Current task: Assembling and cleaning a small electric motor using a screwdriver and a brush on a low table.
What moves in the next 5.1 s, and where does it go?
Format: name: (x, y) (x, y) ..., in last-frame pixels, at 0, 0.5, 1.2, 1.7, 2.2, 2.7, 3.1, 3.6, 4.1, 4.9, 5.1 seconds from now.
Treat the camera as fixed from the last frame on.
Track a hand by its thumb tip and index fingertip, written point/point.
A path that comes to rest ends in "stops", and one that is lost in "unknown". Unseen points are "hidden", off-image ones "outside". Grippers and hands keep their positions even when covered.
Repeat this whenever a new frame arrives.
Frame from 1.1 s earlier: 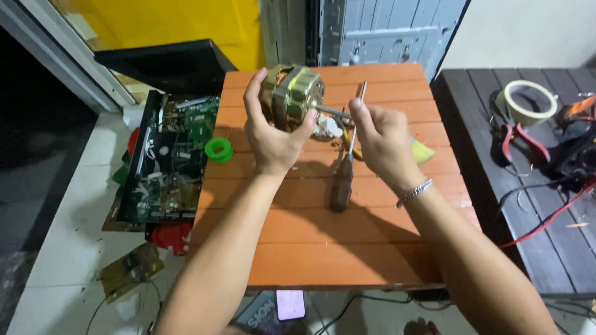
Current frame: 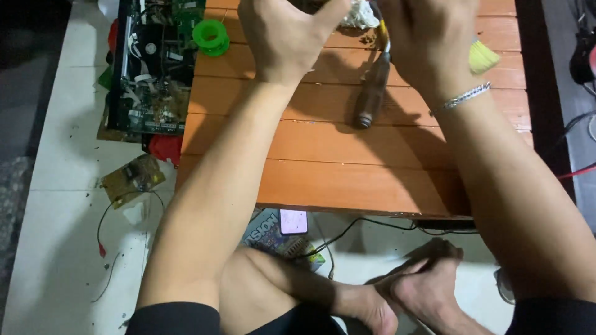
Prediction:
small brass-colored electric motor: (305, 5) outside outside outside outside outside outside outside outside stops
long screwdriver with dark handle: (384, 51) (384, 51) (384, 51) (384, 51) (384, 51) (384, 51) (384, 51) (384, 51) (469, 41) (469, 78) (477, 73)
right hand: outside outside/(377, 9) outside/(377, 21) outside/(378, 25) outside/(384, 21) outside/(391, 11) outside/(395, 19) (360, 118)/(364, 91) (487, 124)/(504, 73) (514, 137)/(509, 104) (525, 126)/(519, 93)

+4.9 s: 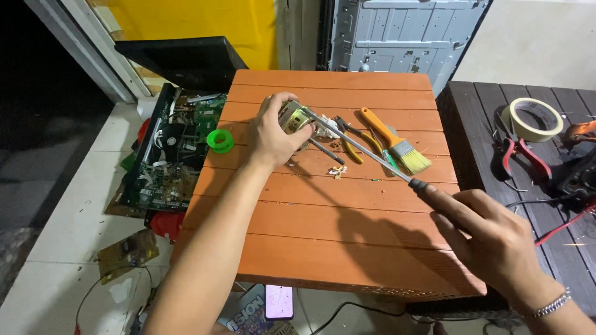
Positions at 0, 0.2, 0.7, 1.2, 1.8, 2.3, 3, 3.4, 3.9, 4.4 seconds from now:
small brass-colored electric motor: (294, 121) (296, 121) (296, 118) (299, 122) (300, 125) (298, 127) (299, 131) (301, 133) (299, 132) (301, 139)
long screwdriver with dark handle: (396, 172) (400, 169) (399, 179) (413, 198) (388, 199) (394, 195) (402, 177) (398, 185) (411, 210) (384, 135)
left hand: (308, 125)/(293, 100) (309, 127)/(296, 101) (308, 127)/(295, 100) (306, 134)/(302, 96) (296, 115)/(294, 90) (295, 115)/(295, 100) (295, 114)/(300, 106) (297, 113)/(301, 109) (294, 112)/(301, 104) (298, 114)/(307, 111)
right hand: (441, 213)/(428, 189) (446, 205)/(432, 182) (449, 202)/(426, 208) (452, 251)/(450, 215) (427, 247)/(421, 213) (436, 235)/(428, 201) (448, 202)/(438, 183) (447, 206)/(428, 202) (463, 245)/(454, 215) (396, 192)/(400, 174)

